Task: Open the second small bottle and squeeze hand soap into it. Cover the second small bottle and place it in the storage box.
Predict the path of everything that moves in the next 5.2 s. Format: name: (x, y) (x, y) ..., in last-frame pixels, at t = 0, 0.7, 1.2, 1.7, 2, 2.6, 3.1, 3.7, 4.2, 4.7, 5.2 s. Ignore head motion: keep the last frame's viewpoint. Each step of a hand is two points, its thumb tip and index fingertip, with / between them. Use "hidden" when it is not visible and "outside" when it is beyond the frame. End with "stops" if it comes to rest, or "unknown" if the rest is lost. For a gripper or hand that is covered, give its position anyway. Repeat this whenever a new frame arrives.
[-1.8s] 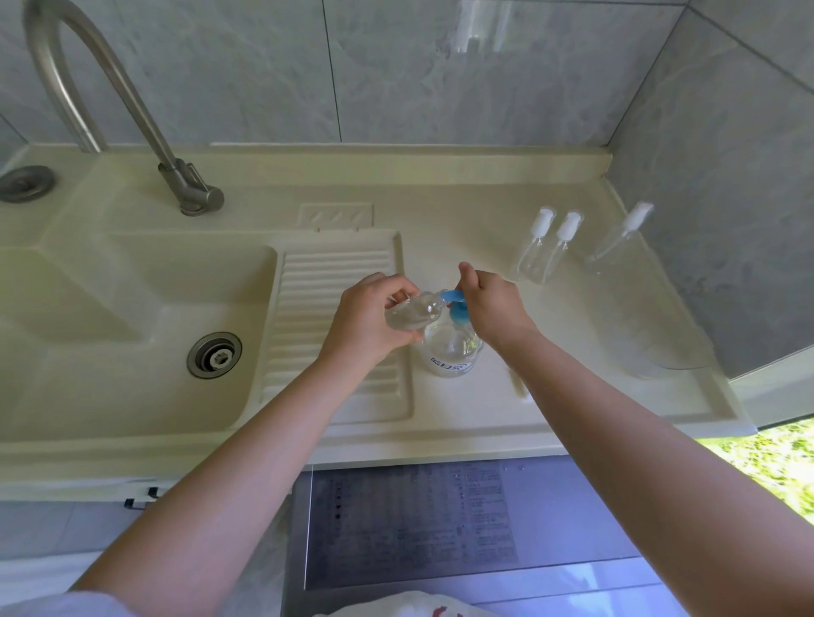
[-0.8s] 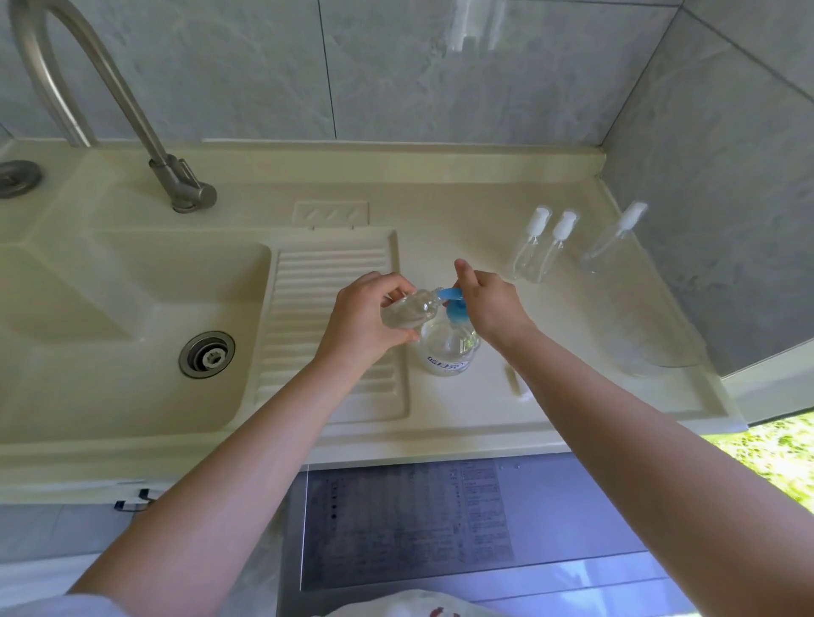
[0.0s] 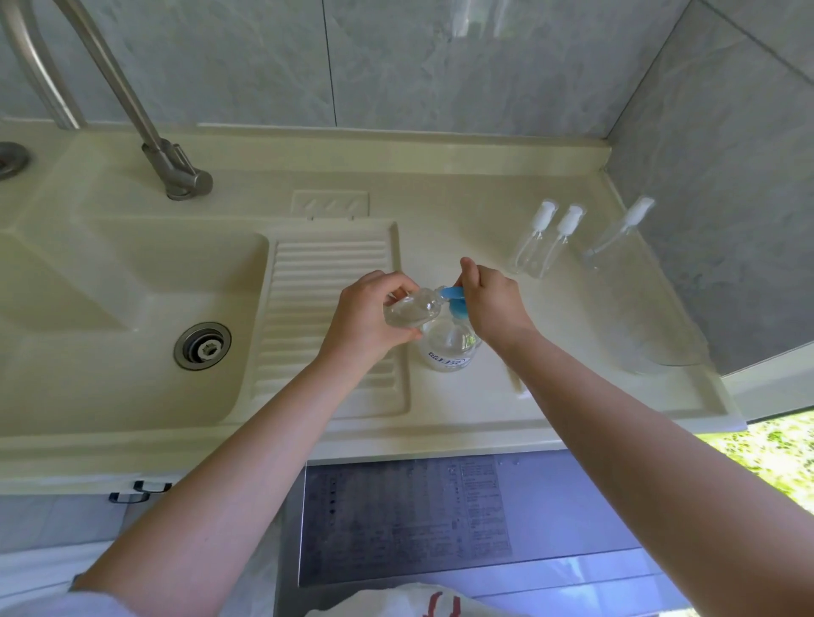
small clear plastic bottle: (412, 309) (410, 307) (412, 308) (413, 318) (410, 331) (406, 350) (400, 376) (418, 403) (431, 437) (419, 439) (404, 446)
white pump cap with tube: (520, 384) (520, 384) (520, 384) (520, 384) (520, 384) (530, 377) (520, 386) (577, 378) (642, 419) (691, 440) (668, 461)
left hand: (422, 340)/(418, 298) (420, 338)/(416, 295) (422, 339)/(419, 298) (430, 347)/(416, 312) (433, 349)/(414, 316) (429, 368)/(407, 335) (422, 397)/(398, 363) (440, 424)/(416, 387) (452, 455)/(428, 421) (445, 468)/(422, 422) (431, 477)/(406, 427)
right hand: (468, 258)/(460, 290) (470, 261)/(461, 289) (469, 253)/(458, 290) (490, 251)/(458, 280) (521, 273)/(514, 274) (506, 380)/(530, 363) (519, 371)/(536, 359) (562, 356)/(569, 347) (600, 388)/(611, 363) (624, 372)/(639, 353) (595, 378)/(621, 346)

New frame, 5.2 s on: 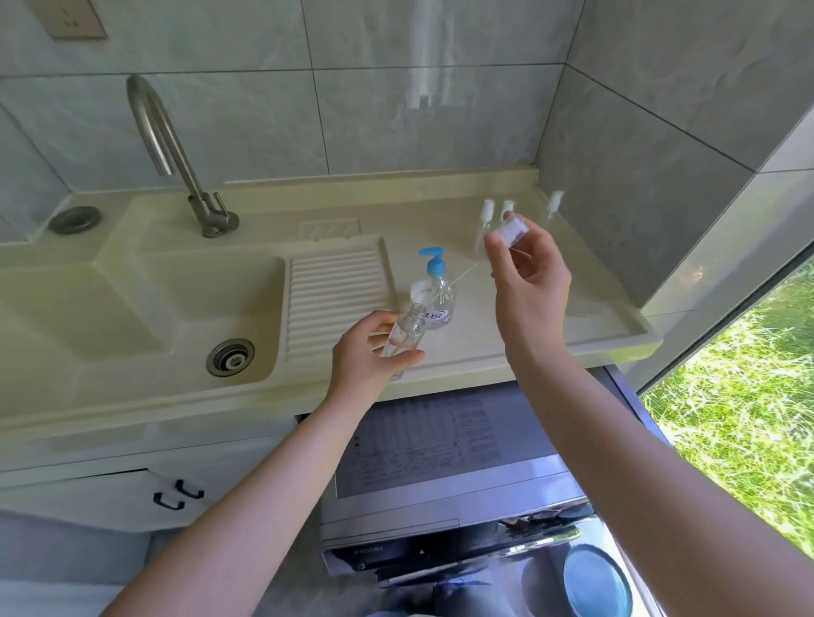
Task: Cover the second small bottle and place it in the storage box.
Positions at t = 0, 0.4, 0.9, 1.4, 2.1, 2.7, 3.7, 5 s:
small clear plastic bottle: (404, 338) (410, 333) (403, 331) (394, 334) (407, 336) (413, 333) (461, 337) (604, 219)
white pump cap with tube: (510, 233) (453, 259) (426, 280) (407, 293) (419, 292) (425, 293) (482, 289) (639, 173)
left hand: (425, 356)/(404, 327) (431, 351)/(409, 319) (426, 341)/(407, 306) (416, 343)/(395, 299) (427, 346)/(410, 304) (433, 342)/(414, 303) (480, 346)/(466, 311) (569, 263)/(555, 226)
right hand: (494, 235)/(505, 220) (445, 267)/(458, 229) (433, 290)/(409, 244) (391, 281)/(438, 280) (397, 253)/(412, 264) (435, 295)/(411, 269) (476, 289)/(474, 269) (602, 213)/(613, 202)

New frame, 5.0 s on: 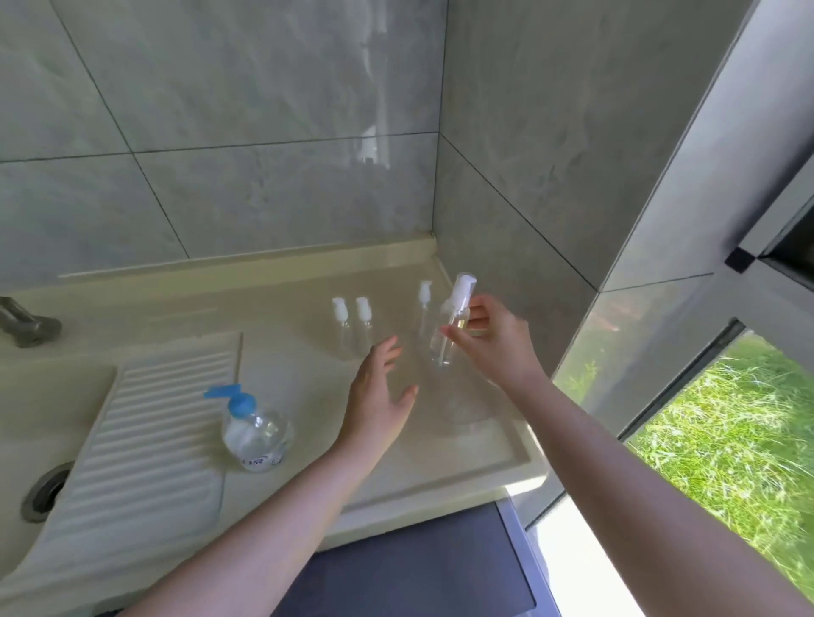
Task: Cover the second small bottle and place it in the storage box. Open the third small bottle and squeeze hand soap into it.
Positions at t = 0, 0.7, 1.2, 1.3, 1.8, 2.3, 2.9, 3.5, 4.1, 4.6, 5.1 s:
small clear plastic bottle: (449, 333) (435, 341) (429, 340) stops
white pump cap with tube: (463, 290) (437, 313) (433, 313) (432, 312) (433, 313) (433, 312) (434, 313) (433, 311) stops
left hand: (414, 388)/(396, 340) (411, 366)/(409, 331) (416, 359)/(414, 327) (414, 358)/(413, 325) (412, 352)/(416, 322) (392, 358)/(411, 327) (372, 364)/(392, 343) (379, 362)/(397, 343) (365, 344)/(372, 342) (342, 350)/(348, 346) (349, 358)/(330, 324)
right hand: (443, 328)/(460, 310) (427, 338)/(440, 322) (423, 337)/(437, 322) (421, 335)/(436, 322) (415, 332)/(440, 324) (418, 336)/(446, 309) (427, 348)/(440, 321) (426, 343)/(437, 326) (403, 303)/(408, 266) (363, 309)/(354, 293) (358, 307)/(351, 282)

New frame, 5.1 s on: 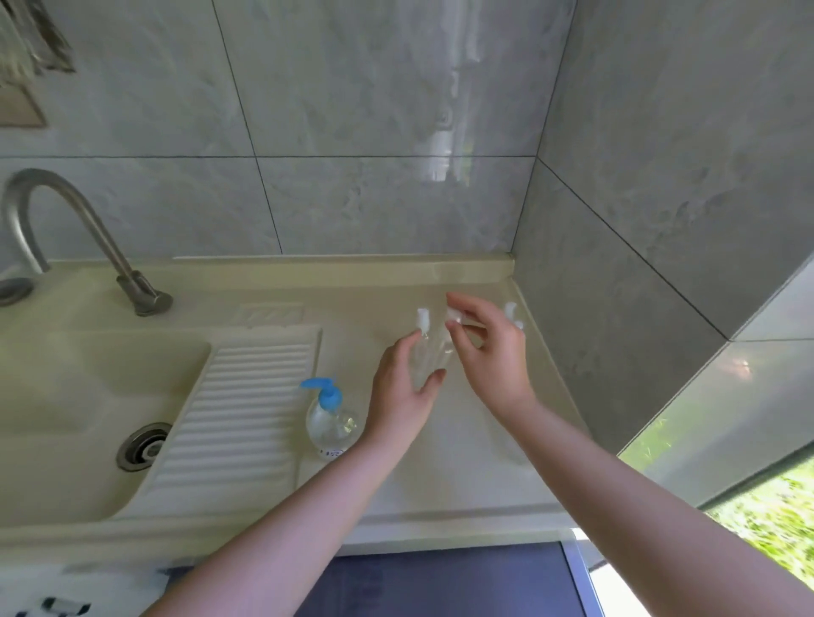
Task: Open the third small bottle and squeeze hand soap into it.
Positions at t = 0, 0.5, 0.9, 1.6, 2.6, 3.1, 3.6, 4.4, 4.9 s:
small clear plastic bottle: (440, 354) (405, 406) (381, 445) (361, 471) (368, 474) (372, 473) (335, 478) (298, 500) (307, 484)
white pump cap with tube: (454, 315) (425, 353) (406, 397) (370, 406) (376, 401) (388, 383) (471, 393) (436, 457) (422, 475)
left hand: (437, 371)/(421, 334) (418, 411)/(406, 385) (399, 460)/(379, 436) (378, 477)/(355, 454) (388, 473)/(359, 453) (387, 477)/(360, 453) (346, 477)/(322, 457) (311, 499)/(289, 484) (318, 483)/(293, 474)
right hand: (455, 322)/(452, 298) (407, 365)/(426, 325) (376, 417)/(402, 399) (353, 421)/(393, 343) (342, 426)/(384, 360) (356, 401)/(385, 357) (452, 392)/(468, 387) (427, 463)/(438, 454) (420, 436)/(424, 406)

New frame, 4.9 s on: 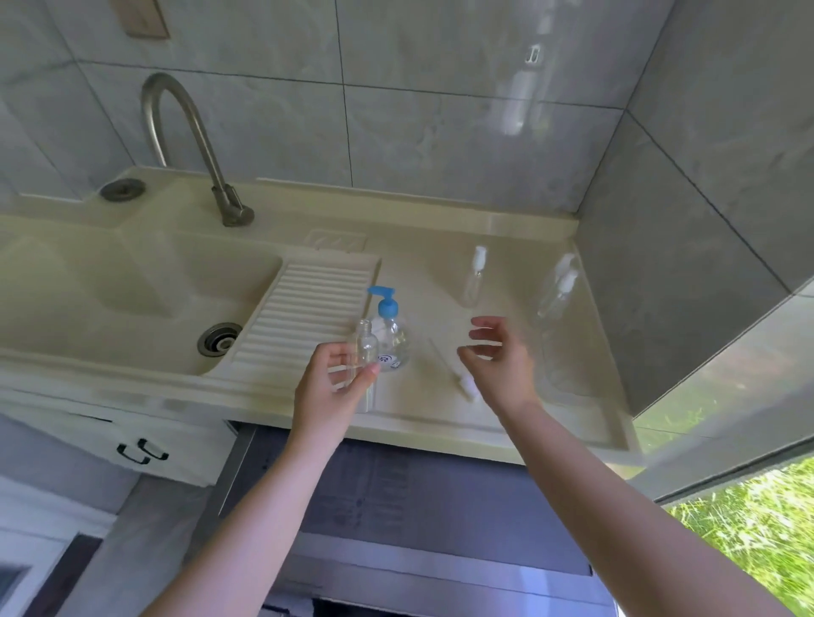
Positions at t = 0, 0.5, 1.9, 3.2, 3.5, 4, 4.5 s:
small clear plastic bottle: (366, 364) (336, 353) (340, 306) stops
left hand: (377, 363)/(356, 353) (353, 359)/(335, 343) (347, 320)/(341, 293) (346, 318)/(345, 289) (351, 320)/(350, 290) stops
right hand: (465, 348)/(473, 323) (415, 336)/(415, 300) (388, 274)/(382, 275) (390, 273)/(384, 302) (390, 272)/(393, 305) (398, 276)/(393, 301) (393, 275)/(384, 301)

